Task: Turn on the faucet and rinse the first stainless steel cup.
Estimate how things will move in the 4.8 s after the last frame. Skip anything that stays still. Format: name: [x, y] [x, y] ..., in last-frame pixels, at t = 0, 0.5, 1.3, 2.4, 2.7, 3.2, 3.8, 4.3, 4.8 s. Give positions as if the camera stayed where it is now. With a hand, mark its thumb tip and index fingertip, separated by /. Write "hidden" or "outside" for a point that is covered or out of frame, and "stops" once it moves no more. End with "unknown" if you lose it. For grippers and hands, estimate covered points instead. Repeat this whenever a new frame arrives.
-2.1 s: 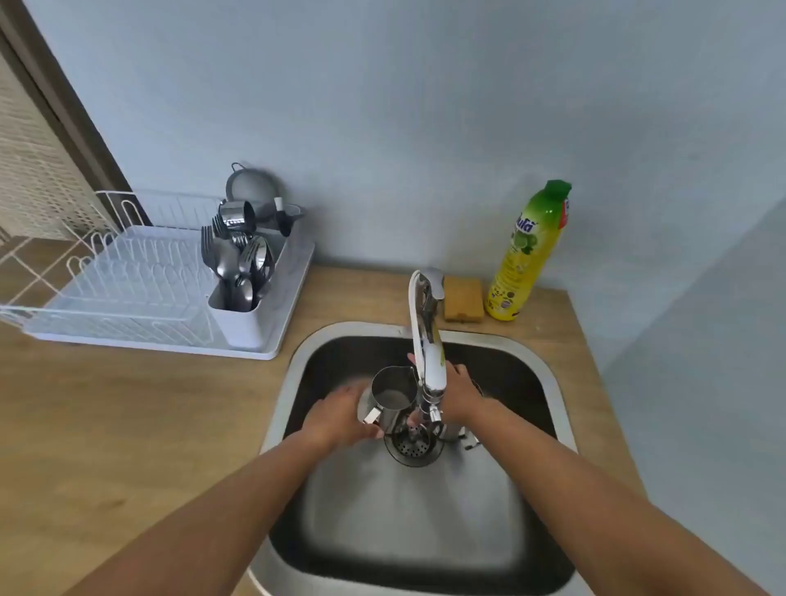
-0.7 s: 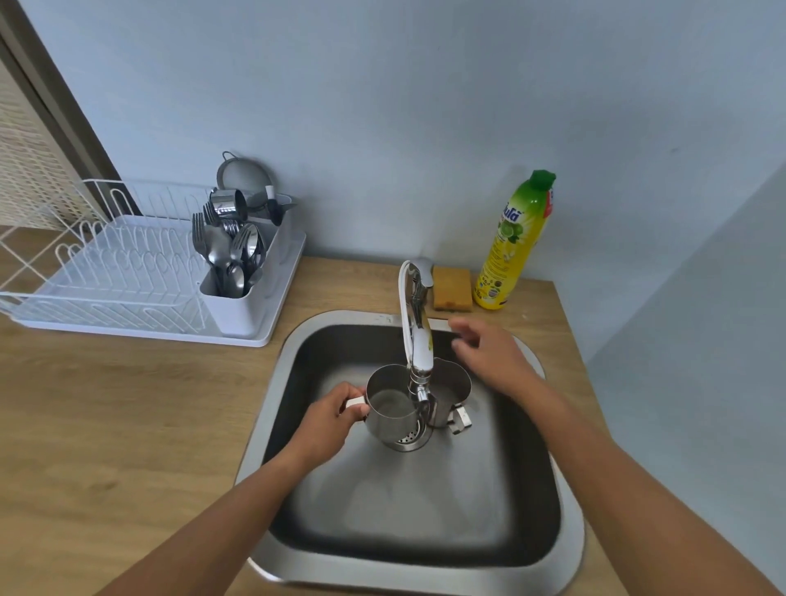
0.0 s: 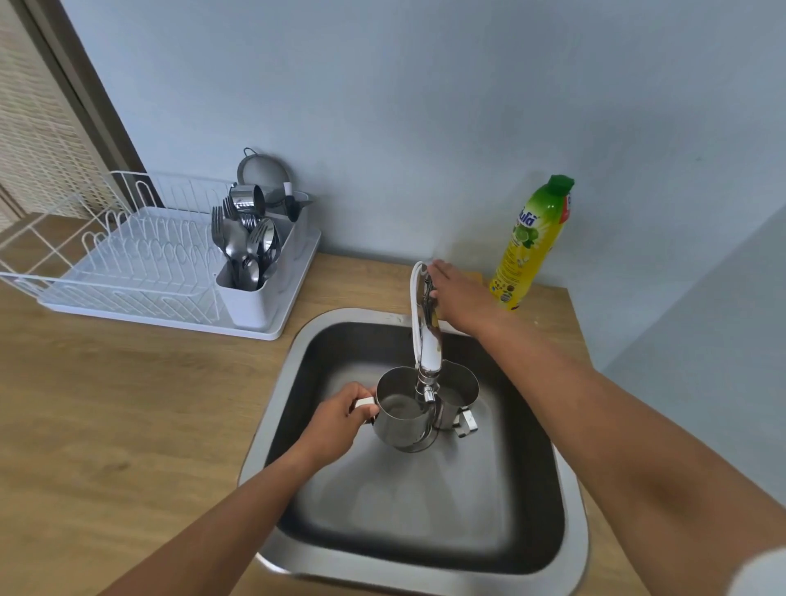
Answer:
stainless steel cup with handle: [402, 407] [405, 411] [404, 414] [430, 408] [419, 394] [374, 432] [439, 439] [431, 406] [388, 406]
left hand: [373, 403]/[373, 405] [374, 405]/[374, 410] [374, 410]/[376, 413] [400, 426]/[395, 427] [387, 406]/[383, 408] [357, 396]/[355, 404] [402, 449]/[410, 450] [397, 418]/[396, 420] [370, 384]/[372, 382]
right hand: [437, 290]/[430, 259] [445, 289]/[431, 254] [441, 284]/[427, 261] [435, 442]/[443, 377] [415, 430]/[429, 372] [381, 454]/[394, 416] [440, 467]/[445, 388] [441, 428]/[440, 370] [390, 447]/[402, 390]

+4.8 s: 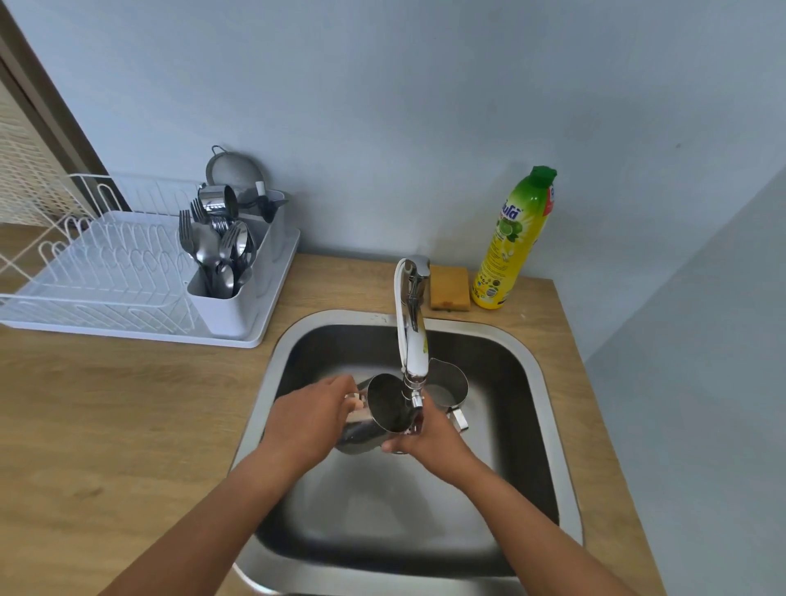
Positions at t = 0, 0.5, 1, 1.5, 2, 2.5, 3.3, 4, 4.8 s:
stainless steel cup with handle: [376, 412] [398, 465] [427, 423] [407, 394] [382, 445] [399, 441] [388, 433] [388, 421] [399, 438]
left hand: [355, 390]/[358, 388] [361, 425]/[365, 440] [394, 431]/[394, 431] [370, 396]/[372, 401] [351, 409]/[354, 420] [363, 426]/[364, 436] [357, 420]/[357, 428] [354, 398]/[358, 411] [361, 416]/[365, 434]
right hand: [379, 454]/[390, 393] [399, 466]/[408, 425] [435, 449]/[437, 377] [413, 424]/[418, 364] [393, 449]/[402, 402] [406, 455]/[407, 398] [397, 447]/[403, 396] [389, 386]/[395, 402] [400, 393]/[402, 419]

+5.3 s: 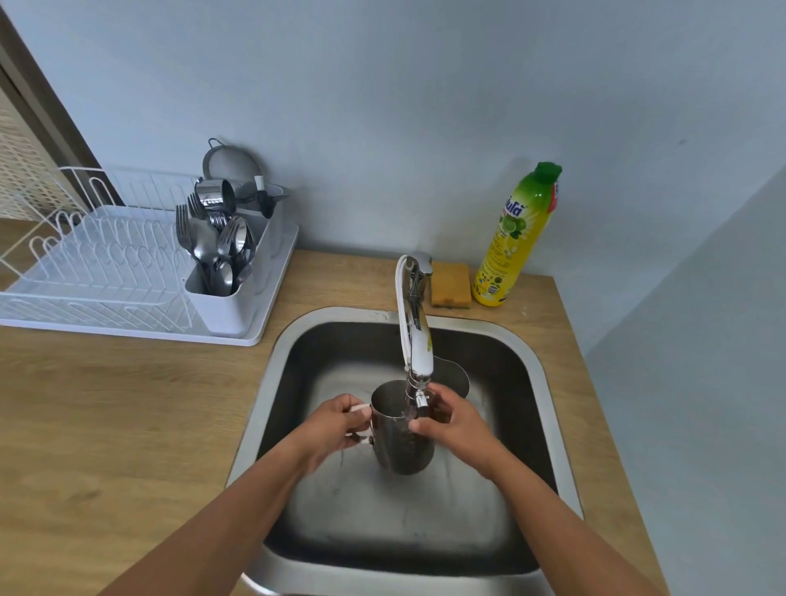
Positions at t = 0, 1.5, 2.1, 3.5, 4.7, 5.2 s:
stainless steel cup with handle: [402, 426] [375, 423] [425, 457] [369, 439] [417, 406] [412, 432]
left hand: [368, 411]/[371, 414] [359, 390]/[354, 395] [381, 427]/[383, 439] [351, 387]/[349, 401] [377, 394]/[379, 397] [370, 420]/[368, 428]
right hand: [407, 425]/[415, 388] [380, 457]/[396, 408] [413, 456]/[429, 397] [385, 452]/[395, 403] [420, 447]/[424, 374] [416, 454]/[415, 392]

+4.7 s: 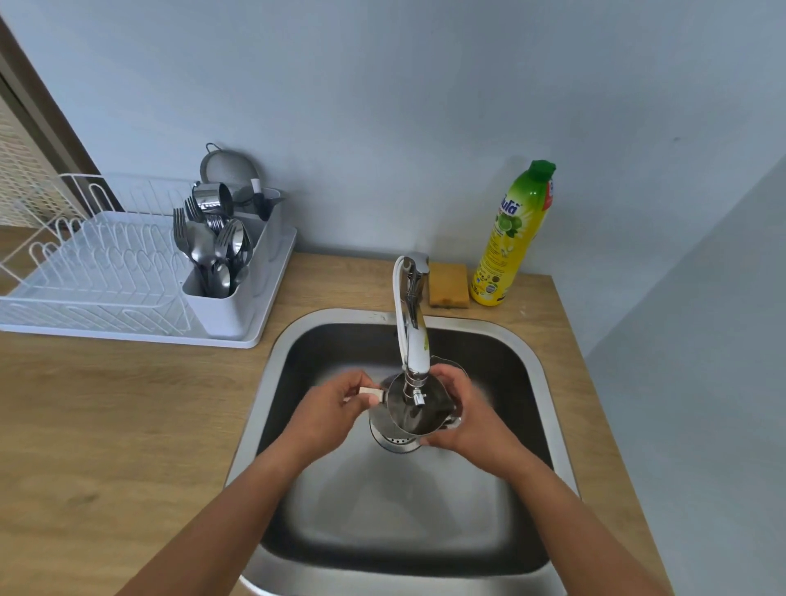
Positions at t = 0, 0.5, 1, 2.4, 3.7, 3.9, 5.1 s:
stainless steel cup with handle: [415, 404] [410, 431] [407, 442] [396, 445] [409, 396] [396, 394] [423, 404]
left hand: [375, 393]/[377, 397] [369, 419]/[366, 427] [367, 415]/[367, 425] [355, 419]/[357, 441] [372, 407]/[369, 407] [360, 394]/[360, 394] [386, 407]/[386, 409]
right hand: [418, 446]/[421, 372] [414, 453]/[413, 391] [420, 441]/[415, 396] [399, 399]/[406, 427] [406, 429]/[418, 362] [398, 434]/[410, 371] [425, 443]/[428, 369]

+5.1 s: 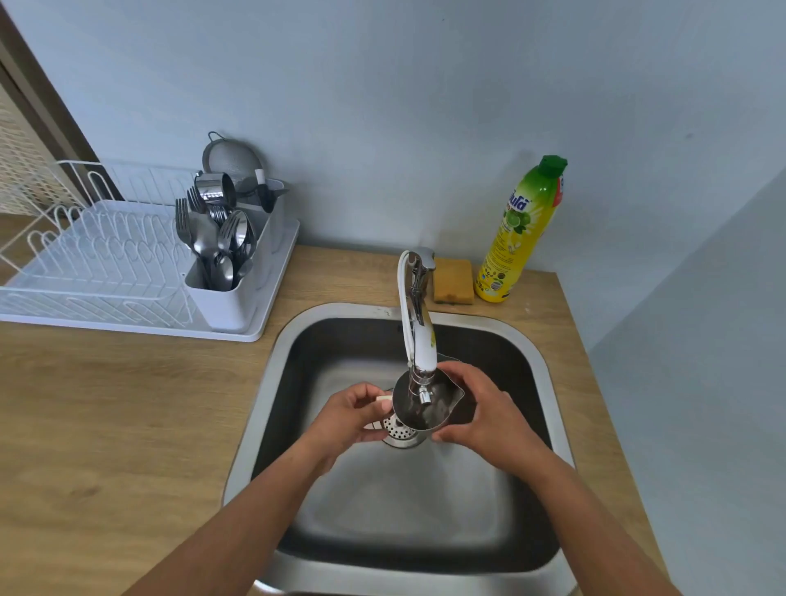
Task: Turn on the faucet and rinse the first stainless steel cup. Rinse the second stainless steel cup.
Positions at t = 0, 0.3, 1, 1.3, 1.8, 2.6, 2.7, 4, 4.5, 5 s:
stainless steel cup with handle: [427, 402] [422, 396] [400, 437] [416, 417] [412, 429] [406, 444] [403, 440] [351, 374] stops
stainless steel cup with handle: [455, 373] [455, 373] [455, 373] [455, 373] [455, 373] [455, 373] [455, 373] [455, 373] [452, 381] [437, 415]
left hand: [391, 404]/[390, 405] [381, 396]/[379, 393] [364, 388]/[362, 400] [372, 407]/[367, 415] [370, 405]/[366, 415] [359, 412]/[367, 423] [356, 413]/[364, 429] [325, 387]/[326, 392] [331, 395]/[318, 389] [388, 445]/[377, 395]
right hand: [430, 441]/[433, 367] [427, 432]/[432, 364] [403, 426]/[413, 393] [417, 444]/[422, 380] [412, 439]/[416, 387] [401, 421]/[407, 413] [399, 411]/[407, 422] [455, 414]/[476, 405] [459, 416]/[455, 428] [452, 425]/[444, 439]

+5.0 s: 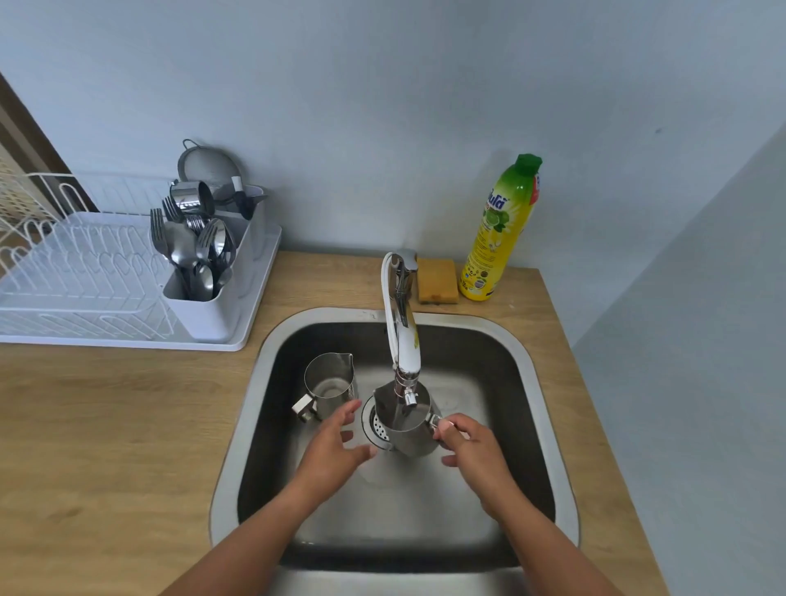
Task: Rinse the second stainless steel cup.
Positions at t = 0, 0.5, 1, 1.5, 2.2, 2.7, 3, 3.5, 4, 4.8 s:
stainless steel cup with handle: [409, 419] [428, 443] [415, 403] [385, 394] [385, 475] [426, 434] [409, 396] [394, 418] [390, 436] [386, 454]
left hand: [377, 448]/[365, 398] [409, 474]/[412, 418] [393, 420]/[395, 363] [375, 410]/[374, 345] [385, 461]/[375, 447] [405, 466]/[408, 416] [398, 421]/[392, 364] [387, 452]/[379, 395] [388, 458]/[376, 408] [381, 411]/[380, 439]
right hand: [441, 425]/[433, 440] [461, 426]/[455, 438] [451, 414]/[443, 416] [418, 405]/[409, 405] [430, 428]/[426, 443] [456, 413]/[460, 423] [453, 408]/[450, 418] [438, 425]/[432, 434] [440, 429]/[433, 437] [430, 421]/[433, 448]

